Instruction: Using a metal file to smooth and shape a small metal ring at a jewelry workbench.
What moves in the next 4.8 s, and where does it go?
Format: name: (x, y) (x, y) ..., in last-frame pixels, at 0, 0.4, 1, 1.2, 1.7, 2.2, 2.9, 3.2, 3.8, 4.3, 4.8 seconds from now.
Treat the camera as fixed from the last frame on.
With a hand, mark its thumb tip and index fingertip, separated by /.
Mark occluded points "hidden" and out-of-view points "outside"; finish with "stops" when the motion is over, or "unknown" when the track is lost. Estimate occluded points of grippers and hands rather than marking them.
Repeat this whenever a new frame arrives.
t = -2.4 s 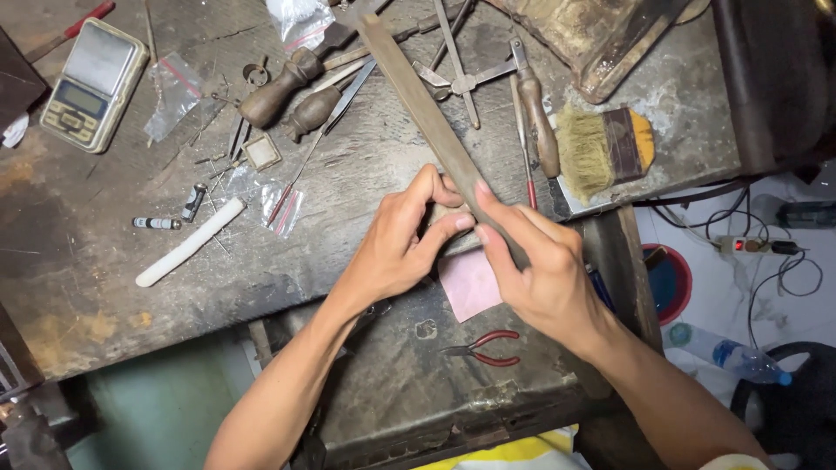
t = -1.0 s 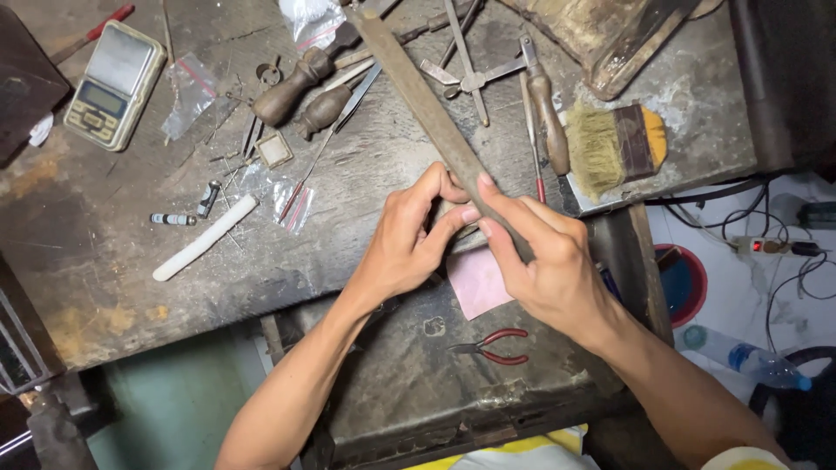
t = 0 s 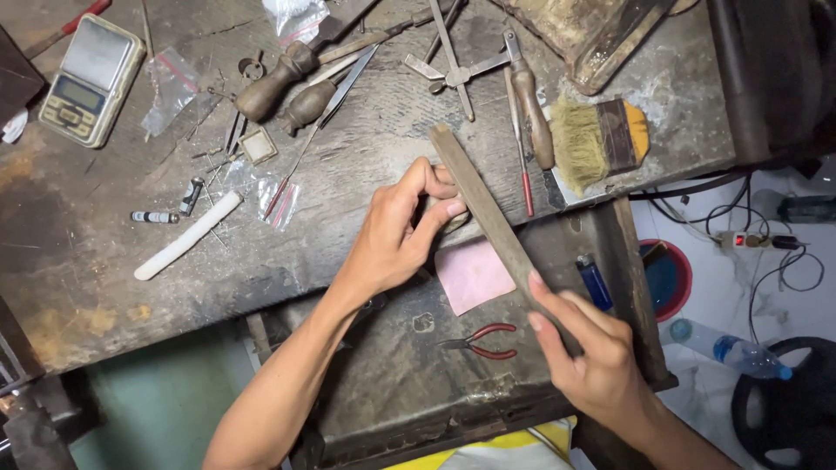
long flat metal file: (513, 257) (437, 139) (533, 296) (533, 299) (460, 171) (506, 204) (491, 215) (448, 140) (527, 305) (456, 161) (522, 263)
right hand: (535, 316)/(532, 277) (474, 218)/(470, 174) (551, 356)/(550, 320) (552, 365)/(552, 326) (489, 239)/(485, 196) (527, 275)/(524, 245) (510, 281)/(512, 240) (477, 211)/(471, 180) (540, 361)/(537, 336) (486, 236)/(478, 208) (537, 331)/(542, 297)

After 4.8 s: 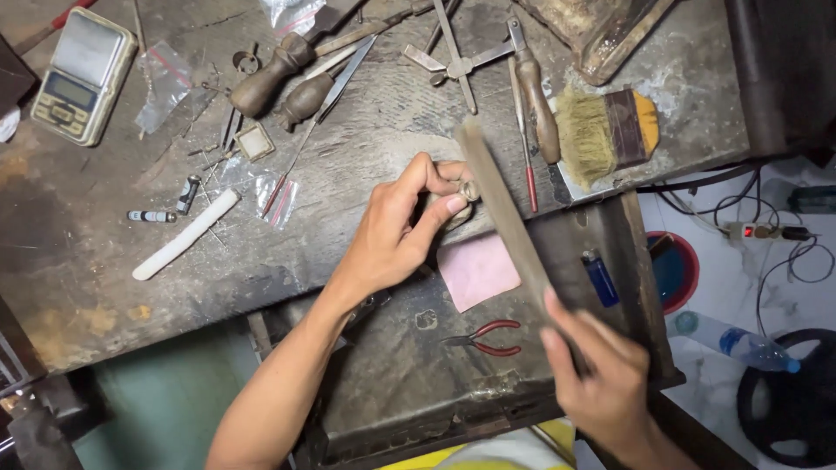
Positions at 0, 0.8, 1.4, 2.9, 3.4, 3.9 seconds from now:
long flat metal file: (526, 260) (449, 133) (529, 292) (456, 144) (539, 281) (480, 188)
right hand: (543, 330)/(547, 295) (481, 213)/(479, 170) (547, 352)/(546, 320) (486, 224)/(485, 177) (556, 344)/(558, 310) (509, 256)/(497, 231)

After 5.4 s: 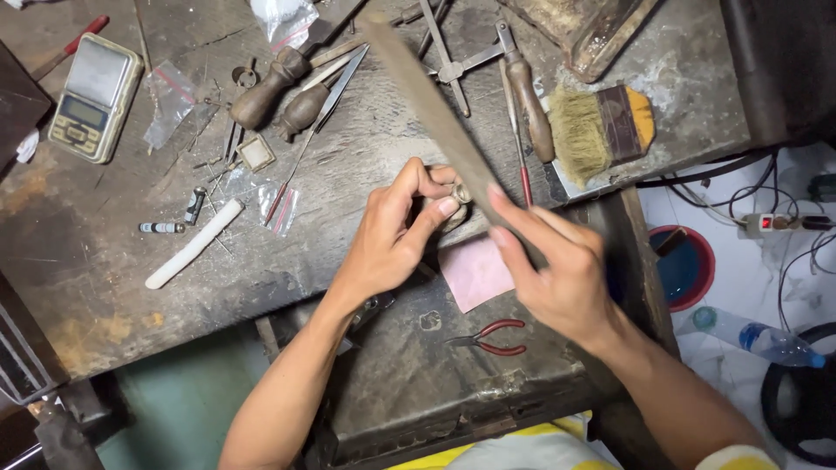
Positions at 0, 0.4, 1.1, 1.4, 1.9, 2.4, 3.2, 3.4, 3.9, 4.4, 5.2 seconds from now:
long flat metal file: (462, 155) (529, 300) (468, 174) (529, 292) (454, 161) (529, 284) (469, 163) (522, 265) (473, 193) (513, 246) (451, 151)
right hand: (497, 232)/(494, 194) (550, 355)/(546, 330) (496, 253)/(497, 213) (548, 353)/(549, 322) (483, 236)/(481, 194) (548, 346)/(548, 312) (500, 239)/(491, 212) (539, 328)/(533, 301) (497, 261)/(487, 233) (531, 312)/(535, 276) (484, 225)/(481, 183)

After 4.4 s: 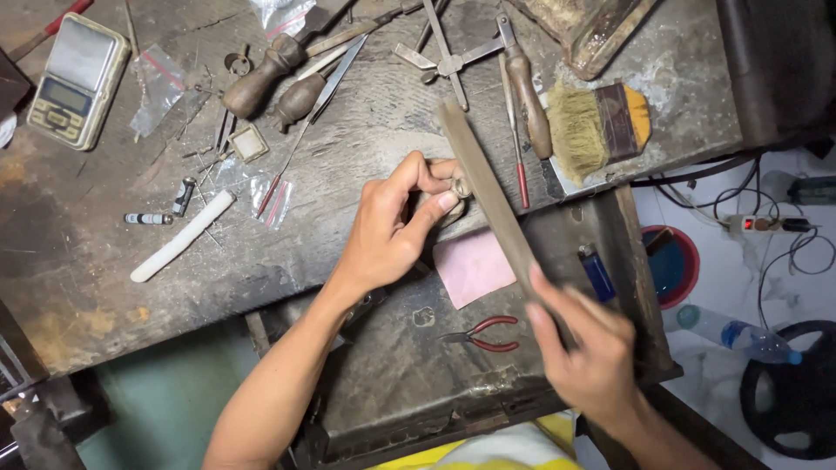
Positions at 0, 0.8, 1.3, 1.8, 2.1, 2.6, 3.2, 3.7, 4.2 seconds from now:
long flat metal file: (512, 240) (452, 142) (519, 275) (441, 134) (526, 243) (493, 210) (531, 276) (469, 176) (521, 256)
right hand: (529, 307)/(535, 270) (484, 217)/(483, 175) (541, 336)/(541, 303) (480, 210)/(476, 169) (546, 309)/(550, 275) (518, 276)/(515, 241) (548, 339)/(550, 305) (494, 251)/(495, 208) (539, 318)/(542, 283)

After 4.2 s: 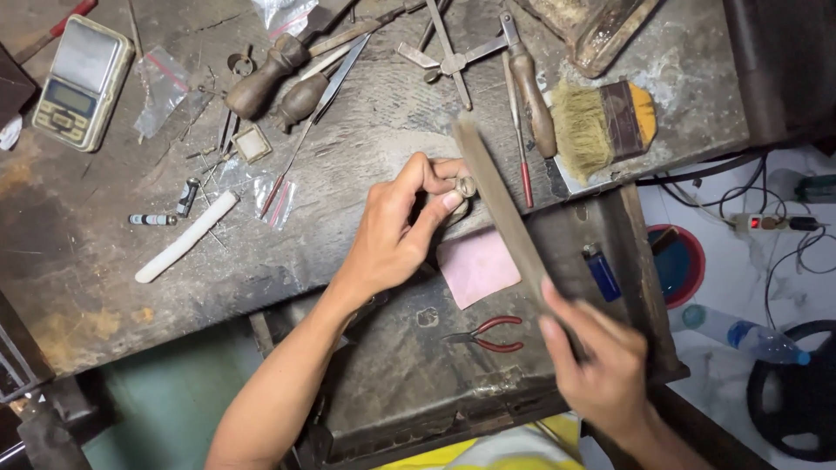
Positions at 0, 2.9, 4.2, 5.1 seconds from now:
left hand: (454, 190)/(430, 202) (461, 205)/(453, 189) (452, 192)/(441, 158) (460, 195)/(463, 179)
right hand: (543, 319)/(546, 284) (614, 339)/(637, 354) (467, 190)/(467, 187) (507, 216)/(523, 190)

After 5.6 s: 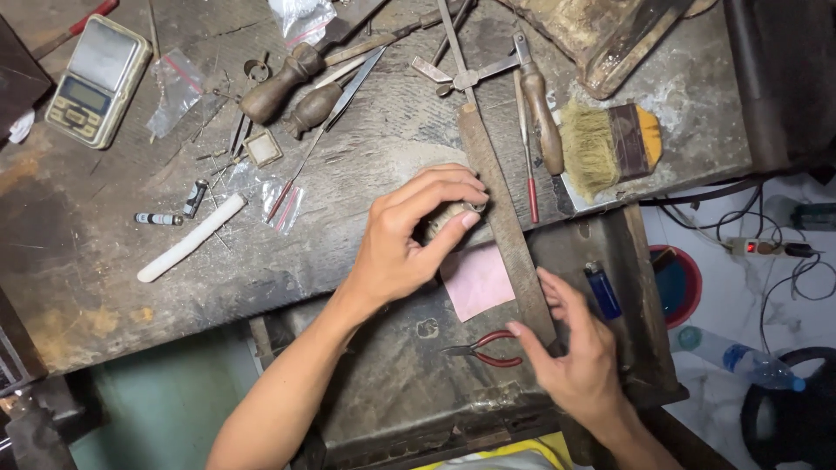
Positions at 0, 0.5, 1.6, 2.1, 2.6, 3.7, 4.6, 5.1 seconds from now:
long flat metal file: (517, 260) (526, 269) (498, 229) (466, 153) (533, 316) (518, 251) (450, 154) (516, 231)
left hand: (473, 213)/(482, 200) (466, 209)/(452, 208) (463, 207)/(444, 213) (464, 209)/(451, 211) (462, 207)/(443, 213) (463, 208)/(441, 213) (464, 215)/(449, 212) (467, 213)/(450, 210)
right hand: (513, 331)/(548, 275) (526, 338)/(541, 293) (524, 305)/(525, 260) (498, 238)/(493, 196) (559, 389)/(555, 353) (541, 327)/(548, 286) (484, 232)/(474, 198) (537, 302)/(533, 269)

